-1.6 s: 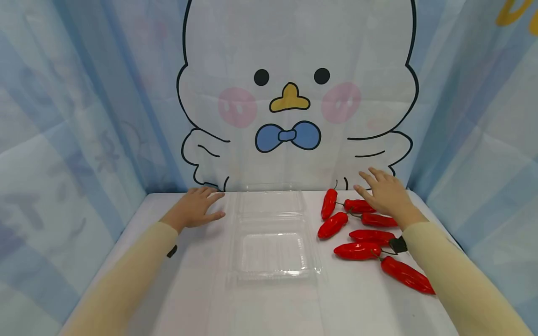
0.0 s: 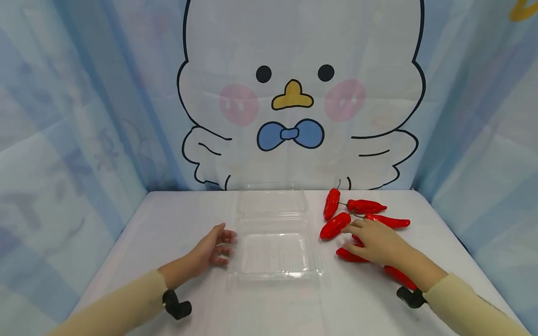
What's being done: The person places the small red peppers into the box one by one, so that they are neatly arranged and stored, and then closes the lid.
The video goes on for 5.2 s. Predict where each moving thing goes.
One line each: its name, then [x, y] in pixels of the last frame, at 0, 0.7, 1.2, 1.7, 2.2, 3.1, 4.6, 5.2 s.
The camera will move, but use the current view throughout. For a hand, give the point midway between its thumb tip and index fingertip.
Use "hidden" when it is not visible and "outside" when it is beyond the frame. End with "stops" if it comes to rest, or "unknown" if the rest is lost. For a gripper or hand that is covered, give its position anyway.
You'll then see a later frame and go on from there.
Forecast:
slender red chili pepper: [356, 254] [357, 251] [353, 250] [351, 250] [350, 249] [343, 246] [342, 233] [329, 233]
left hand: [233, 230] [241, 243] [241, 243] [238, 241] [237, 241] [238, 235] stops
right hand: [345, 241] [353, 256] [350, 254] [347, 252] [345, 251] [340, 247] [339, 233] [328, 233]

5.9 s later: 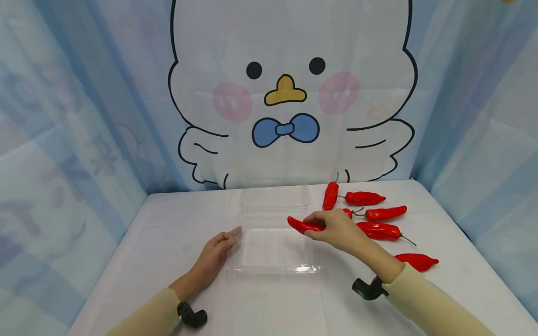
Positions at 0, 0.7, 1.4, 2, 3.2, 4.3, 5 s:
slender red chili pepper: [306, 228] [285, 241] [285, 251] [279, 261] [277, 267] [282, 265] [282, 265]
right hand: [307, 229] [284, 240] [285, 250] [279, 261] [276, 264] [285, 254] [310, 245]

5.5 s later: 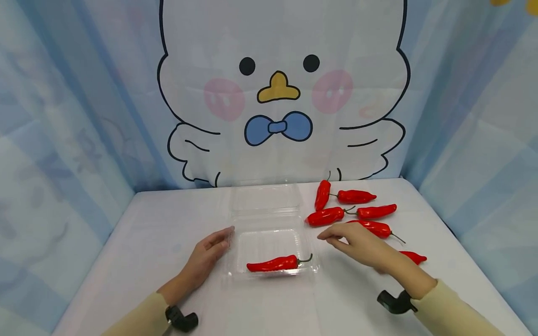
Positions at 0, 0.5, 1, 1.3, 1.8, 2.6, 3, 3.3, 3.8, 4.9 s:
plump long-stemmed red chili pepper: [372, 228] [372, 228] [372, 228] [372, 228] [372, 228] [359, 225] [358, 226] [355, 225] [347, 226] [342, 226]
right hand: [324, 241] [347, 236] [363, 225] [368, 221] [380, 222] [374, 225] [372, 226] [369, 227] [362, 226] [356, 225]

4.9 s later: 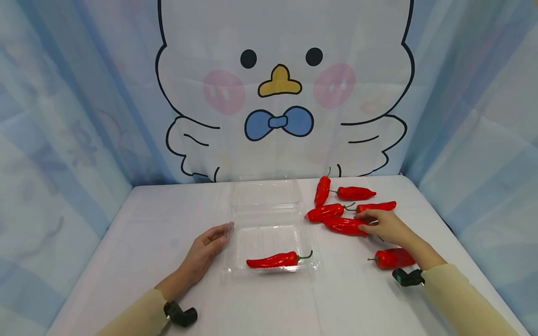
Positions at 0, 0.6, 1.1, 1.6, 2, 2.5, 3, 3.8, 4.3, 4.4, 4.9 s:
plump long-stemmed red chili pepper: [347, 226] [346, 229] [344, 229] [342, 227] [340, 226] [335, 226] [325, 227] [306, 230] [292, 232] [289, 232] [278, 239]
right hand: [356, 222] [355, 227] [353, 227] [352, 224] [350, 221] [345, 220] [337, 221] [319, 223] [307, 223] [304, 224] [292, 229]

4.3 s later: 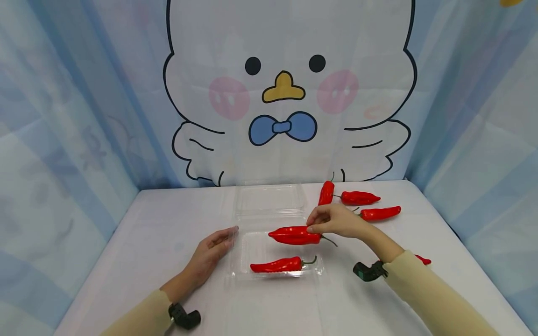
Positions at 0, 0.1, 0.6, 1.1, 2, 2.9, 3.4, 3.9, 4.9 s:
slender red chili pepper: [278, 265] [278, 265] [278, 265] [278, 265] [278, 265] [278, 265] [265, 268] stops
plump long-stemmed red chili pepper: [296, 235] [293, 236] [281, 242] [272, 252] [263, 254] stops
right hand: [310, 227] [308, 228] [295, 233] [285, 240] [277, 246] [271, 253] [264, 254] [263, 252] [283, 229]

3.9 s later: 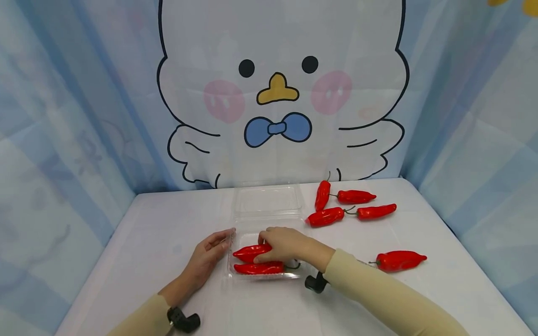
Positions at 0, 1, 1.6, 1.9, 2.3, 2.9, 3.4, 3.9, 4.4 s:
short red chili pepper: [325, 217] [325, 217] [325, 217] [325, 217] [322, 218] [320, 218] [319, 221] [319, 216] [320, 207]
right hand: [260, 253] [280, 230] [300, 217] [313, 216] [323, 218] [326, 220] [326, 223] [329, 218] [329, 210]

